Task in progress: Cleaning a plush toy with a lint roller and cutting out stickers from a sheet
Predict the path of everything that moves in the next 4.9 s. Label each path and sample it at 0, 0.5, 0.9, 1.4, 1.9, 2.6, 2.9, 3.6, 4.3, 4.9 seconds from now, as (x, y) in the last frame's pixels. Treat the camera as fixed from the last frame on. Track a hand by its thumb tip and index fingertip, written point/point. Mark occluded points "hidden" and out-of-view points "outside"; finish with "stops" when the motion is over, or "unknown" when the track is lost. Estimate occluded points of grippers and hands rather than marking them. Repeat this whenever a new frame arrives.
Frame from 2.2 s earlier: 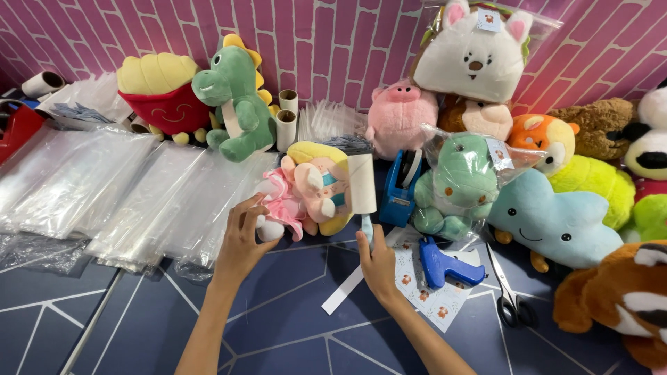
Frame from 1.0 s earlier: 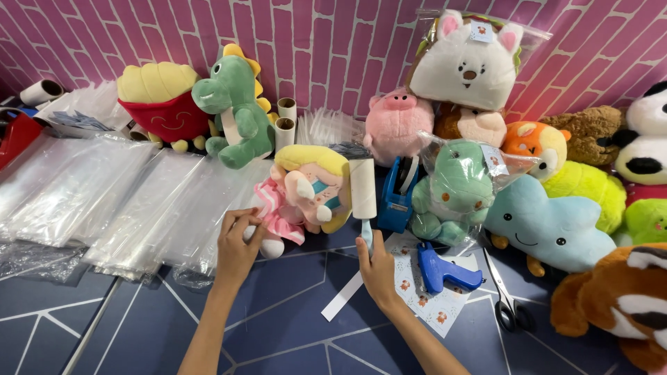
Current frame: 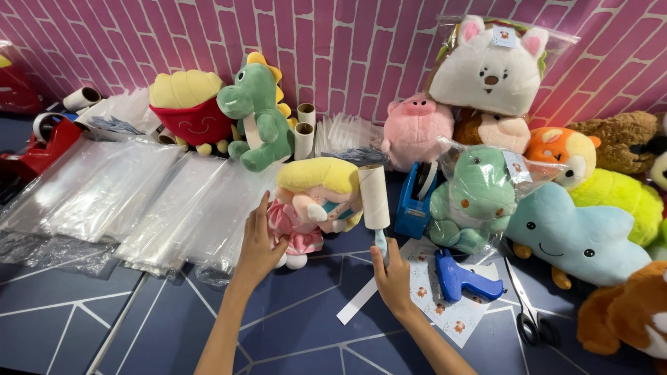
lint roller with light blue handle: (375, 208) (369, 213) (356, 220) (328, 234) (339, 227) (376, 213) (378, 207) (341, 224) (376, 208) (340, 225)
left hand: (285, 241)/(267, 196) (296, 248)/(271, 209) (300, 247)/(279, 207) (302, 243)/(277, 211) (303, 248)/(283, 208) (305, 231)/(292, 210) (308, 232)/(311, 213) (308, 225)/(307, 219) (322, 249)/(308, 220) (316, 249)/(302, 220)
right hand: (373, 245)/(375, 246) (368, 252)/(374, 244) (363, 254)/(370, 248) (349, 263)/(356, 252) (354, 260)/(363, 252) (372, 251)/(375, 246) (380, 244)/(378, 245) (356, 259)/(364, 251) (381, 243)/(378, 245) (356, 260)/(363, 251)

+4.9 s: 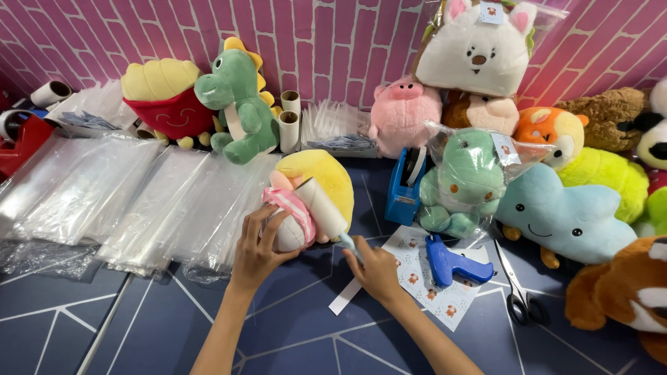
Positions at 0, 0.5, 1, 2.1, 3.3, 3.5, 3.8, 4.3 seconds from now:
lint roller with light blue handle: (326, 215) (345, 204) (327, 214) (364, 193) (333, 209) (359, 197) stops
left hand: (303, 241)/(287, 212) (305, 243)/(284, 210) (305, 242)/(282, 210) (302, 243)/(284, 210) (294, 244)/(283, 208) stops
right hand: (344, 250)/(351, 240) (357, 239)/(359, 237) (345, 247)/(351, 240) (369, 231)/(368, 235) (348, 245)/(355, 241) (365, 234)/(362, 233) (371, 232)/(366, 235) (366, 234)/(366, 243)

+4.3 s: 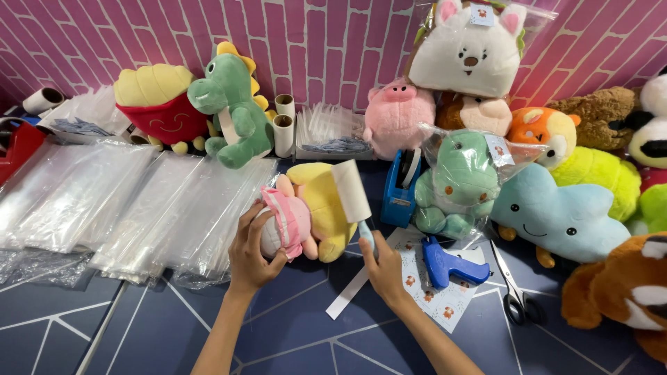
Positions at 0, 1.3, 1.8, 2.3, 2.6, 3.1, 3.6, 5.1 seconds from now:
lint roller with light blue handle: (354, 201) (355, 202) (359, 200) (356, 200) (361, 199) (360, 197) (361, 195) (329, 228)
left hand: (285, 249)/(277, 211) (286, 244)/(271, 206) (288, 244)/(272, 206) (286, 241)/(278, 210) (291, 242)/(288, 216) (288, 242)/(281, 214) (293, 236)/(263, 197) (300, 240)/(285, 218)
right hand: (361, 238)/(361, 246) (362, 241)/(362, 240) (366, 237)/(365, 241) (363, 237)/(362, 241) (365, 237)/(363, 240) (366, 235)/(363, 238) (366, 233)/(365, 236) (345, 255)/(352, 246)

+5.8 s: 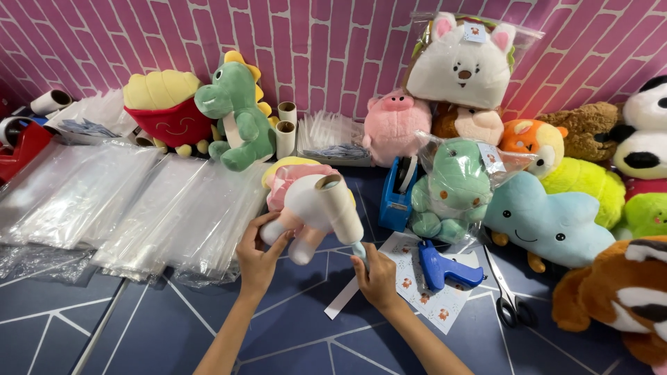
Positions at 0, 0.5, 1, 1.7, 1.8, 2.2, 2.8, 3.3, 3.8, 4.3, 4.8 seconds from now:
blonde plush doll in pink dress: (304, 202) (291, 195) (296, 190) (307, 198) (304, 200) (302, 200) (298, 201) (292, 196) (286, 183) stops
lint roller with light blue handle: (343, 217) (332, 217) (339, 215) (308, 247) (337, 223) (334, 223) (353, 210) (341, 217) (327, 223) (317, 228) (327, 222)
left hand: (296, 232)/(280, 216) (269, 217)/(255, 209) (293, 231)/(271, 202) (288, 234)/(281, 215) (288, 237)/(284, 213) (284, 237)/(292, 216) (284, 231)/(299, 223) (282, 229)/(300, 228) (292, 231)/(299, 230) (276, 230)/(295, 233) (283, 234)/(302, 233)
right hand: (353, 254)/(355, 248) (346, 254)/(353, 246) (349, 251)/(354, 245) (333, 270)/(339, 260) (348, 256)/(353, 248) (346, 257)/(352, 251) (356, 248)/(358, 245) (350, 253)/(356, 247) (344, 259)/(352, 247) (339, 261)/(346, 243) (342, 255)/(353, 246)

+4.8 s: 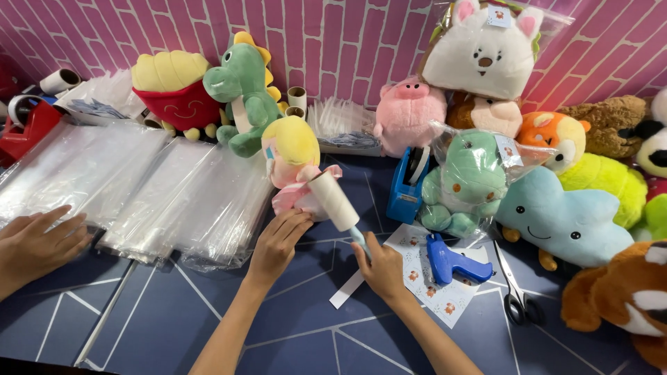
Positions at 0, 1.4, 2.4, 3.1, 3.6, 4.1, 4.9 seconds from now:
blonde plush doll in pink dress: (295, 170) (310, 177) (319, 185) (324, 188) (314, 182) (306, 180) (305, 176)
lint roller with light blue handle: (338, 209) (353, 199) (368, 194) (370, 193) (356, 198) (342, 202) (345, 196)
left hand: (293, 221)/(312, 220) (305, 223)/(305, 220) (307, 227)/(314, 214) (306, 234)/(313, 221) (298, 232)/(303, 214) (296, 230)/(296, 204) (307, 225)/(291, 198)
right hand: (352, 243)/(363, 235) (362, 234)/(367, 232) (368, 229)/(369, 230) (369, 230)/(372, 229) (361, 234)/(367, 230) (357, 237)/(364, 232) (357, 232)/(363, 223)

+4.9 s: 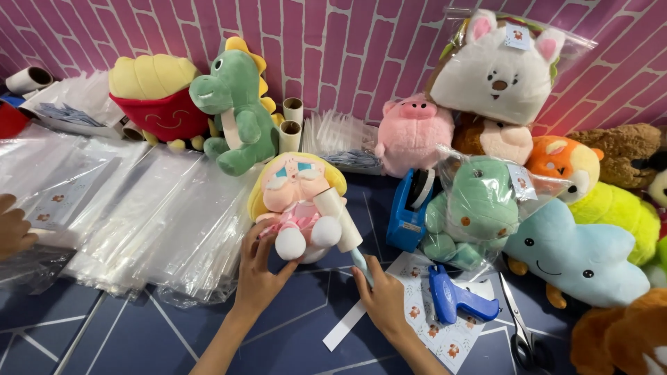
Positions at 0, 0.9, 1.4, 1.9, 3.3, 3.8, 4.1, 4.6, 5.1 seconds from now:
blonde plush doll in pink dress: (298, 206) (297, 212) (294, 207) (322, 221) (323, 221) (323, 222) (323, 220) (321, 216) (321, 215)
lint roller with light blue handle: (342, 228) (357, 219) (353, 223) (331, 250) (375, 199) (350, 223) (369, 208) (364, 210) (377, 204)
left hand: (298, 261)/(282, 232) (299, 267)/(299, 237) (294, 262)/(292, 243) (286, 271)/(292, 251) (293, 261)/(278, 242) stops
right hand: (354, 269)/(361, 259) (360, 261)/(361, 260) (360, 263)/(364, 255) (367, 280)/(363, 259) (390, 242)/(392, 232) (369, 263)/(374, 253) (379, 250)/(382, 242) (377, 252)/(380, 243) (380, 245)/(376, 242)

